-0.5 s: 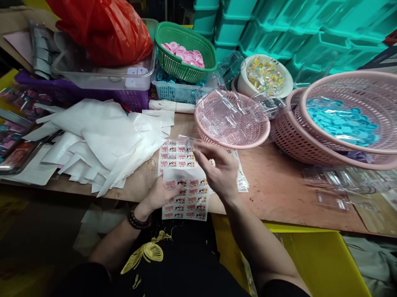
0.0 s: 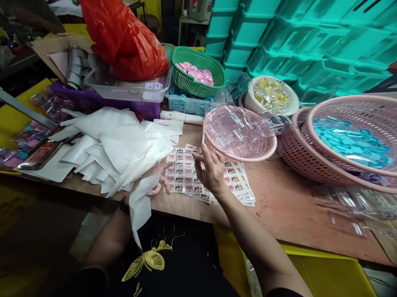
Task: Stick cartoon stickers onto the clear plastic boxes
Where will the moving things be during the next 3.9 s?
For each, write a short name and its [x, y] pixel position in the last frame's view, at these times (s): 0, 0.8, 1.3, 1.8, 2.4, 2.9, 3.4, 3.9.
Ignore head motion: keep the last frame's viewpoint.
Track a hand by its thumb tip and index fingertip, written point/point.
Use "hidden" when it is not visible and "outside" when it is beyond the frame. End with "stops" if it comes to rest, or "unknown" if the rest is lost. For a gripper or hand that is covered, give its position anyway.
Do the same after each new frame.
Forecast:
cartoon sticker sheet: [141, 206] [159, 218] [162, 221] [162, 221] [163, 220] [167, 226] [183, 211] [206, 196]
left hand: [158, 162]/[179, 172] [190, 176]/[195, 169] [191, 179]/[195, 172] [189, 179]/[193, 171] [190, 180]/[189, 173] [190, 180]/[190, 172] [189, 154]/[192, 160] [192, 151]/[192, 156]
right hand: [195, 159]/[193, 141] [221, 179]/[226, 181] [210, 176]/[214, 178] [207, 176]/[211, 178] [206, 174]/[210, 177] [205, 175]/[218, 171] unknown

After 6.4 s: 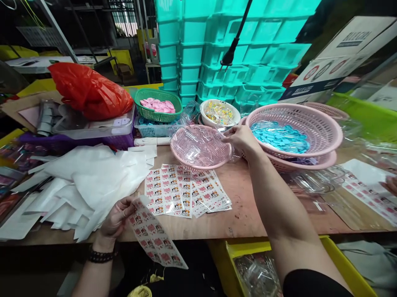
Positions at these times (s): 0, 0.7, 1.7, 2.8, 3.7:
cartoon sticker sheet: [155, 235] [150, 232] [160, 235] [87, 264] [126, 259]
clear plastic box: [225, 140] [178, 188] [169, 202] [169, 202] [156, 194]
left hand: [135, 207]/[137, 205] [141, 223]/[139, 222] [160, 222]/[157, 222] [130, 194]/[146, 206] [152, 200]/[160, 184]
right hand: [216, 137]/[222, 136] [176, 196]/[180, 198] [171, 215]/[173, 217] [173, 186]/[172, 170] [159, 192]/[166, 194]

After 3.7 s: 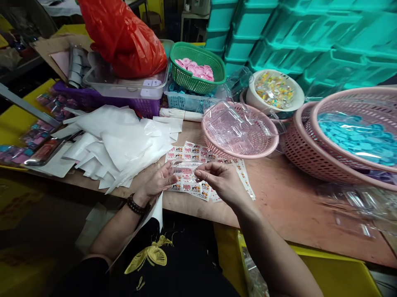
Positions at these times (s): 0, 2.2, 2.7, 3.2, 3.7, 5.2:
cartoon sticker sheet: [149, 221] [191, 211] [201, 208] [197, 207] [196, 198] [168, 209]
left hand: [179, 176]/[185, 161] [197, 153]/[193, 147] [208, 183]/[201, 157] [202, 186]/[201, 184] [201, 185]/[198, 181] [201, 190]/[210, 175]

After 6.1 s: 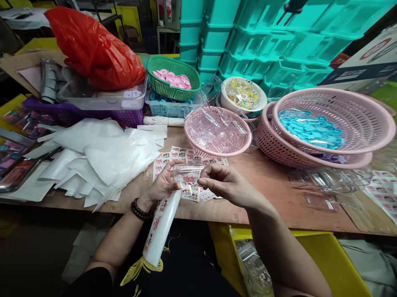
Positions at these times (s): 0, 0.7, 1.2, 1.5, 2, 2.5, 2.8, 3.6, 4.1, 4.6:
cartoon sticker sheet: [161, 226] [161, 223] [160, 226] [159, 226] [158, 223] [159, 223] [161, 223] [184, 204] [197, 201] [186, 214]
left hand: [181, 185]/[183, 161] [176, 182]/[177, 160] [176, 185]/[178, 161] [175, 186]/[178, 161] [174, 185]/[178, 160] [176, 183]/[177, 162] [179, 180]/[176, 162] [177, 157]/[175, 155] [181, 159]/[179, 158] [191, 204]/[190, 196]
right hand: [196, 180]/[204, 185] [214, 175]/[211, 171] [188, 175]/[195, 176] [186, 175]/[192, 176] [185, 173]/[191, 175] [184, 174]/[191, 175] [184, 173]/[192, 168] unknown

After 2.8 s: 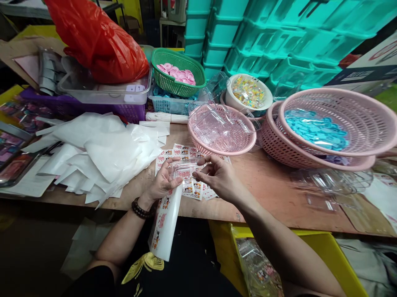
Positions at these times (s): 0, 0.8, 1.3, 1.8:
cartoon sticker sheet: [166, 221] [188, 203] [202, 200] [191, 213]
left hand: [184, 178]/[180, 160] [182, 155]/[179, 153] [186, 157]/[183, 156] [196, 203]/[195, 195]

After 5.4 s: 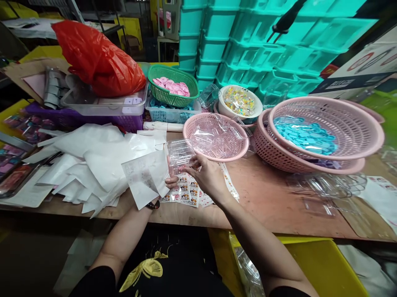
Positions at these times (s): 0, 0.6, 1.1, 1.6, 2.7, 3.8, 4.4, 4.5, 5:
cartoon sticker sheet: hidden hidden [156, 215] [170, 206] [169, 206] [173, 205] [173, 206] [174, 209] [174, 216]
clear plastic box: [181, 157] [175, 170] [176, 171] [175, 174] [175, 178] [177, 177] [181, 176] [180, 178] [180, 170]
right hand: [182, 166]/[190, 162] [185, 163]/[190, 157] [177, 177]/[187, 176] [169, 200]/[177, 198] [179, 168]/[187, 171] [178, 167]/[185, 171] [190, 167]/[191, 172] [183, 173]/[185, 171] [175, 178]/[184, 159]

